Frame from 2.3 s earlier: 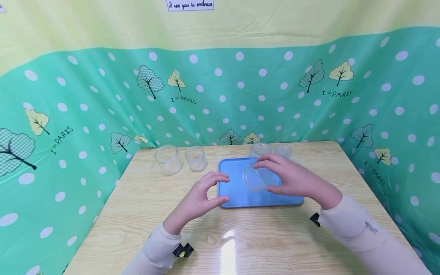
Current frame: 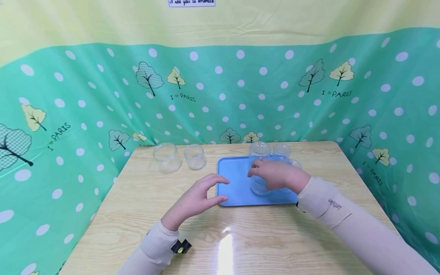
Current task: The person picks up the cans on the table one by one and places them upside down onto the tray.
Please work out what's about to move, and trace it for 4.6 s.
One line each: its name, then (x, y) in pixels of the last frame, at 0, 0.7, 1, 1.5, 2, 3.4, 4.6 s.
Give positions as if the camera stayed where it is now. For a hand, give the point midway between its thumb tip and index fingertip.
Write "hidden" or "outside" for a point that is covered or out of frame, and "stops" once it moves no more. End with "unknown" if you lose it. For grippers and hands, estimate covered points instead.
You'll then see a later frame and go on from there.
right hand: (256, 183) (256, 186) (256, 186) (258, 185) (259, 186) (254, 184) (257, 193)

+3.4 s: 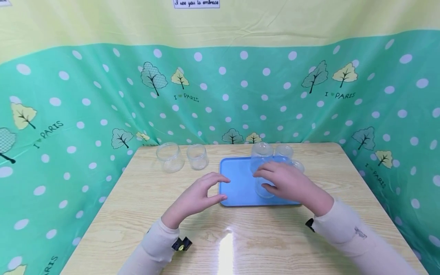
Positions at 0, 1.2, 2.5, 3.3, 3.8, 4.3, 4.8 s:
right hand: (257, 183) (259, 192) (257, 200) (257, 203) stops

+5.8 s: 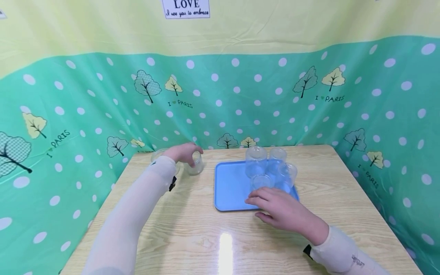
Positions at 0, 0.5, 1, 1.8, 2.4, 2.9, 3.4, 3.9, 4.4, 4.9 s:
clear plastic can: (194, 163) (194, 163) (197, 158) (197, 154) (208, 157) (217, 160) (222, 164) (226, 170) (231, 174) (232, 175)
left hand: (196, 161) (195, 161) (196, 156) (192, 154) (200, 157) (207, 161) (210, 166) (214, 172) (219, 176) (220, 177)
right hand: (249, 211) (252, 207) (255, 201) (255, 191) (257, 181) (256, 178) (253, 178) (250, 179) (247, 180) (244, 180)

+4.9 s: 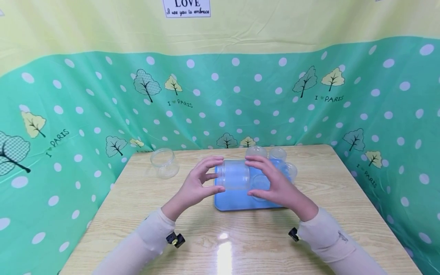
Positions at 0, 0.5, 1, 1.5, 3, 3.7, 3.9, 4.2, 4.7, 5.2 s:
clear plastic can: (234, 175) (234, 175) (233, 175) (234, 176) (235, 174) (235, 167) (235, 163) (236, 158) (236, 152) (232, 148)
right hand: (244, 179) (243, 181) (243, 180) (243, 181) (245, 179) (243, 170) (243, 165) (242, 159) (237, 151) (231, 147)

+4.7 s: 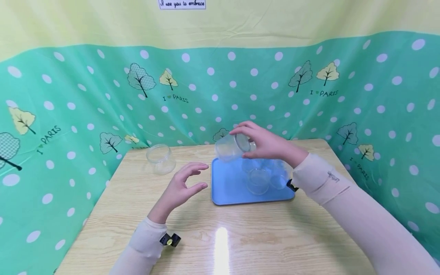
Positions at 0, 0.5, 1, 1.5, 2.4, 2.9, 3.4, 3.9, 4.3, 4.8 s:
clear plastic can: (232, 147) (228, 144) (225, 145) (225, 149) (224, 161) (226, 164) stops
left hand: (203, 178) (205, 181) (206, 183) stops
right hand: (234, 146) (228, 143) (223, 144) (223, 149) (219, 157) (222, 160) stops

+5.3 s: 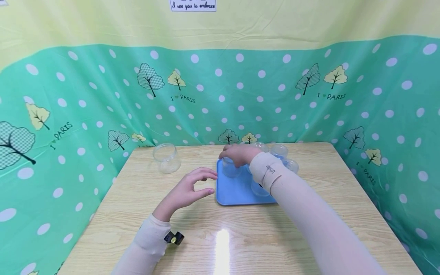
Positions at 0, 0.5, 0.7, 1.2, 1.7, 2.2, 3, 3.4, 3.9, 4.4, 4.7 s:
right hand: (226, 163) (226, 163) (225, 162) (221, 160) (221, 159) (220, 158) (232, 164) (238, 163) (250, 170) (261, 177) (264, 179)

